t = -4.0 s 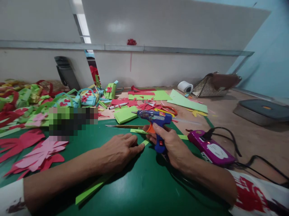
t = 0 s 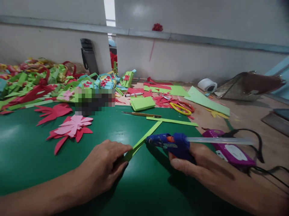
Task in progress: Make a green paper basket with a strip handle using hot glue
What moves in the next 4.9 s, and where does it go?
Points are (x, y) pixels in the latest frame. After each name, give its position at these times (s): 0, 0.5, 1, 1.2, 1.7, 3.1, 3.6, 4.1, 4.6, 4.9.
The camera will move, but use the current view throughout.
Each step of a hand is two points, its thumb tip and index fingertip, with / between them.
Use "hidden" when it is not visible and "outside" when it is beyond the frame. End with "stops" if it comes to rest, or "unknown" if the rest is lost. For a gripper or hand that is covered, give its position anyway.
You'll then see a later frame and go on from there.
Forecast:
blue hot glue gun: hidden (171, 145) (171, 148) (169, 152) (162, 163) (204, 115) (162, 111) stops
long green paper strip: (143, 140) (140, 142) (141, 142) (141, 142) (141, 143) (141, 143) (139, 149) (140, 148) stops
left hand: (126, 159)/(133, 155) (128, 136)/(138, 133) (133, 134)/(147, 138) (131, 139)/(147, 139) (136, 142)/(147, 139) (131, 142)/(147, 139) (127, 141)/(149, 143) (123, 148)/(144, 153) (115, 163)/(133, 168) (111, 181)/(128, 176)

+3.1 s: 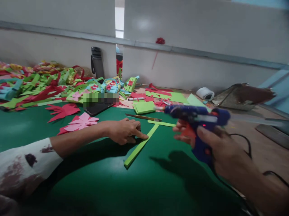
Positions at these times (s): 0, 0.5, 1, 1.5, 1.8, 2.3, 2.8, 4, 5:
blue hot glue gun: (199, 119) (163, 115) (163, 115) (163, 116) (163, 116) (174, 111) (163, 115) (167, 114) (170, 120)
long green paper strip: (143, 143) (141, 150) (141, 148) (142, 147) (143, 146) (144, 144) (129, 164) hidden (151, 147)
left hand: (134, 142)/(148, 140) (130, 141)/(150, 143) (126, 147)/(146, 152) (120, 160)/(135, 165) (116, 175)/(131, 172) (124, 181)/(139, 179) (143, 154)/(149, 142) unknown
right hand: (189, 129)/(181, 128) (160, 117)/(156, 119) (159, 117)/(155, 120) (158, 117)/(154, 120) (159, 117)/(155, 119) (166, 112)/(161, 114) (159, 116)/(153, 123) (163, 115)/(157, 121) (165, 125)/(157, 130)

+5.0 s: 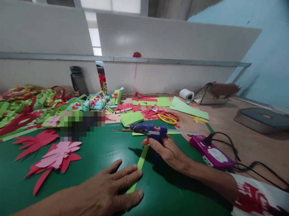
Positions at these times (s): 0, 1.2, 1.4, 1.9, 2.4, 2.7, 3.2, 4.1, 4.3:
blue hot glue gun: (153, 131) (163, 125) (177, 112) (168, 115) (165, 120) (163, 125) (166, 125) stops
long green paper strip: (141, 163) (140, 171) stops
folded green paper basket: (131, 118) (131, 118) (131, 118) (137, 118) (136, 118) (130, 115) (132, 130) (137, 133) (135, 132)
right hand: (148, 137)/(143, 143) (161, 129)/(154, 139) (170, 118)/(167, 131) (185, 119)/(169, 108) (179, 120)/(167, 112) (174, 126)/(165, 120) (154, 134)/(153, 136) (148, 132)/(149, 137) (147, 132)/(149, 137)

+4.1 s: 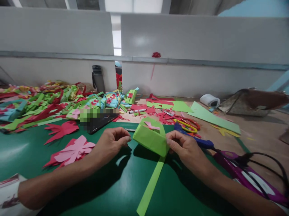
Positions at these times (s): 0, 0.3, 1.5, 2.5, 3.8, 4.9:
folded green paper basket: (151, 137) (149, 136) (148, 127) (150, 127) (145, 132) (148, 142)
left hand: (133, 139)/(131, 141) (134, 141)/(133, 140) (133, 139)/(129, 139) (136, 140)/(133, 141) (128, 145)/(126, 148) (134, 145)/(133, 152)
right hand: (165, 138)/(166, 144) (165, 139)/(166, 144) (166, 143)/(164, 144) (163, 142)/(165, 145) (166, 148)/(171, 148) (145, 161)/(142, 169)

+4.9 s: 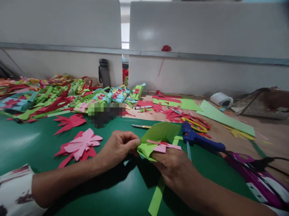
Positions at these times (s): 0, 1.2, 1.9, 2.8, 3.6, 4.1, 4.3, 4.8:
left hand: (143, 142)/(141, 148) (138, 148)/(146, 150) (136, 148)/(142, 155) (139, 144)/(139, 148) (145, 145)/(138, 155) (145, 147)/(138, 156) (145, 148)/(139, 157) (143, 141)/(137, 150)
right hand: (154, 159)/(150, 166) (158, 157)/(152, 160) (160, 158)/(151, 162) (155, 158)/(147, 162) (150, 164)/(144, 170) (152, 165)/(153, 178) (154, 164)/(154, 179) (157, 168)/(145, 163)

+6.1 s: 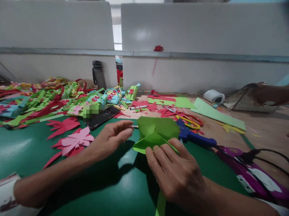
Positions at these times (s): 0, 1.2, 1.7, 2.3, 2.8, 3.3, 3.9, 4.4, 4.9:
folded green paper basket: (156, 135) hidden (148, 147) (147, 146) (150, 145) (153, 139) (151, 137) (150, 145) (151, 145)

